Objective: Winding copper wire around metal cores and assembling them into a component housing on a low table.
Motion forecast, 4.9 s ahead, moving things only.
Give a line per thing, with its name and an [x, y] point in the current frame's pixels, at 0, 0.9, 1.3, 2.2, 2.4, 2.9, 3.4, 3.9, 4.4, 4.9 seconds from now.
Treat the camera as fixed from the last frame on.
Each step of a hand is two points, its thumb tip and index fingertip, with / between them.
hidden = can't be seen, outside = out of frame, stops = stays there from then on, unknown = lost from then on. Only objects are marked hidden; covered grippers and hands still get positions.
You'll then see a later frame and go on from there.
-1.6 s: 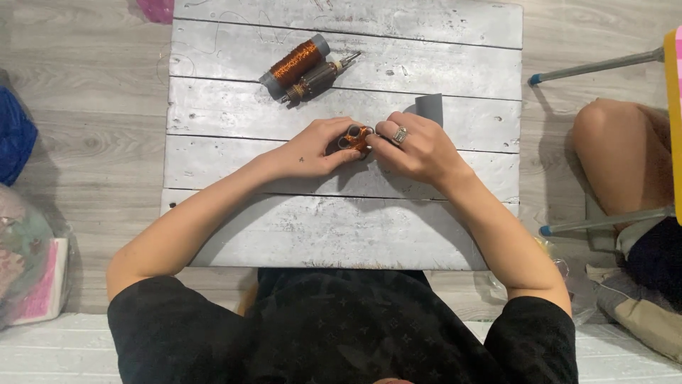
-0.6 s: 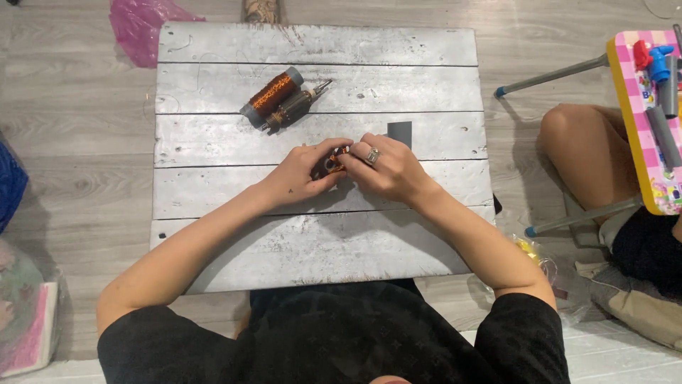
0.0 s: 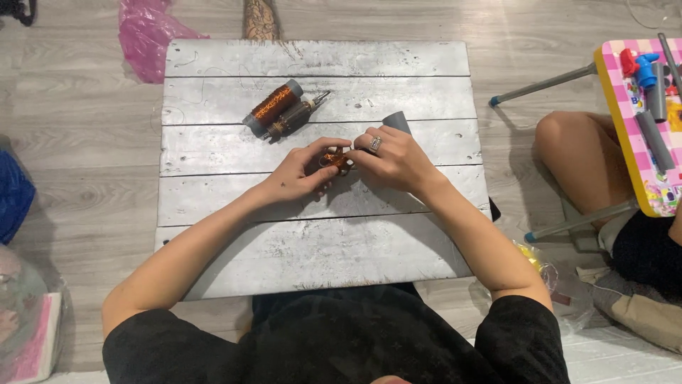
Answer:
gray elbow pipe wound with copper wire: [397, 127] [394, 116] stops

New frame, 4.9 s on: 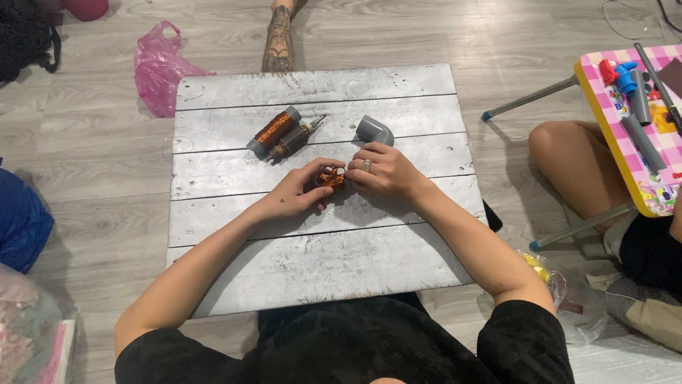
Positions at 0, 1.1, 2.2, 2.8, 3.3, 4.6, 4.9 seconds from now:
copper-wound multi-ring core: [330, 178] [325, 165] [325, 173] [324, 170] [325, 170] [322, 162] [321, 160]
left hand: [332, 188]/[343, 165] [320, 173]/[332, 148] [317, 171]/[332, 157] [317, 168]/[332, 150] [317, 168]/[333, 151] [314, 163]/[331, 141] [315, 165]/[329, 144]

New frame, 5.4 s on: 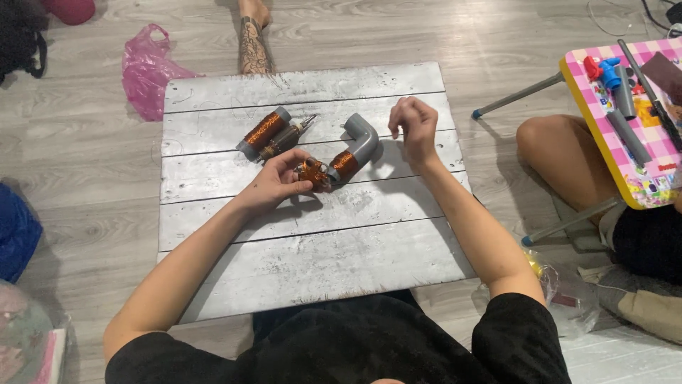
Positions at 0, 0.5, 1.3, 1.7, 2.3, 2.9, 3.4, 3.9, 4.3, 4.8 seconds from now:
right hand: [404, 102]/[401, 125] [452, 82]/[427, 119] [449, 84]/[403, 80] [478, 78]/[426, 57] [454, 84]/[423, 75] [451, 86]/[419, 75] [447, 86]/[418, 74] [448, 85]/[417, 73] [454, 84]/[424, 68] [459, 91]/[453, 66]

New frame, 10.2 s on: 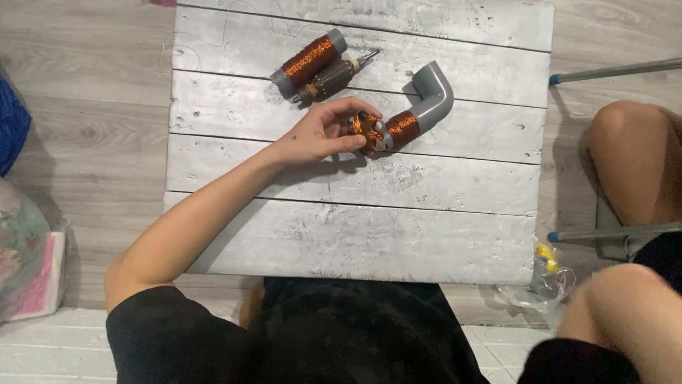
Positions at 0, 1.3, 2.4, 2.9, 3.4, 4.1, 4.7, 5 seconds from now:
copper-wound multi-ring core: [364, 130] [366, 111] [357, 92] [356, 92] [349, 83] stops
gray elbow pipe wound with copper wire: [424, 112] [471, 103] [487, 85] [491, 85] [508, 81] [521, 86] [527, 87] [553, 96]
left hand: [367, 141]/[381, 114] [376, 132]/[376, 98] [368, 104]/[353, 82] [368, 105]/[351, 85] [359, 94]/[344, 77] [357, 91]/[342, 75] [360, 94]/[343, 76] [361, 95]/[343, 80]
right hand: [656, 203]/outside [395, 114]/[393, 82] [419, 124]/[410, 90] [418, 123]/[409, 90] [424, 125]/[415, 102] [431, 122]/[418, 93] [414, 124]/[414, 85] [423, 106]/[421, 83]

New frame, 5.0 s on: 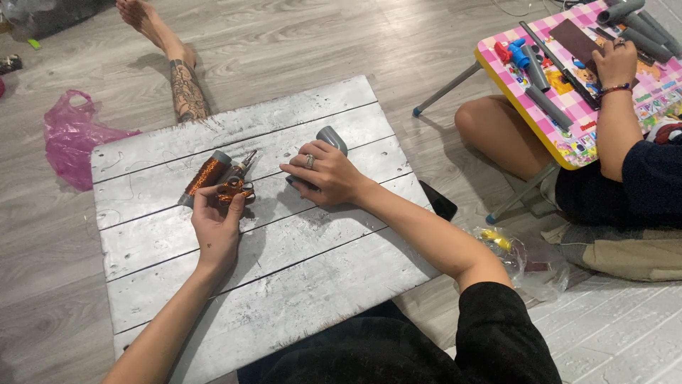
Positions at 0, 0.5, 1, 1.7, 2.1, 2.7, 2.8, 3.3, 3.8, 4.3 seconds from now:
copper-wound multi-ring core: [234, 193] [230, 192] [205, 195] [154, 187] [153, 186] [134, 188] [134, 187] [139, 188] [148, 189] [160, 189]
gray elbow pipe wound with copper wire: [334, 144] [324, 157] [324, 157] [324, 157] [324, 157] [324, 157] [322, 158] [278, 162] [287, 183] [287, 183]
left hand: [244, 194]/[229, 191] [245, 196]/[228, 191] [214, 196]/[195, 192] [158, 186]/[144, 187] [154, 186]/[140, 187] [139, 189]/[122, 189] [139, 190]/[121, 190] [140, 188]/[126, 188] [147, 190]/[134, 192] [160, 192]/[145, 191]
right hand: [293, 181]/[283, 168] [285, 204]/[281, 208] [276, 191]/[253, 180] [283, 191]/[286, 189] [284, 181]/[286, 181] [280, 193]/[277, 192] [280, 176]/[276, 172] [291, 167]/[286, 168] [276, 230]/[277, 227] [255, 244]/[260, 244]

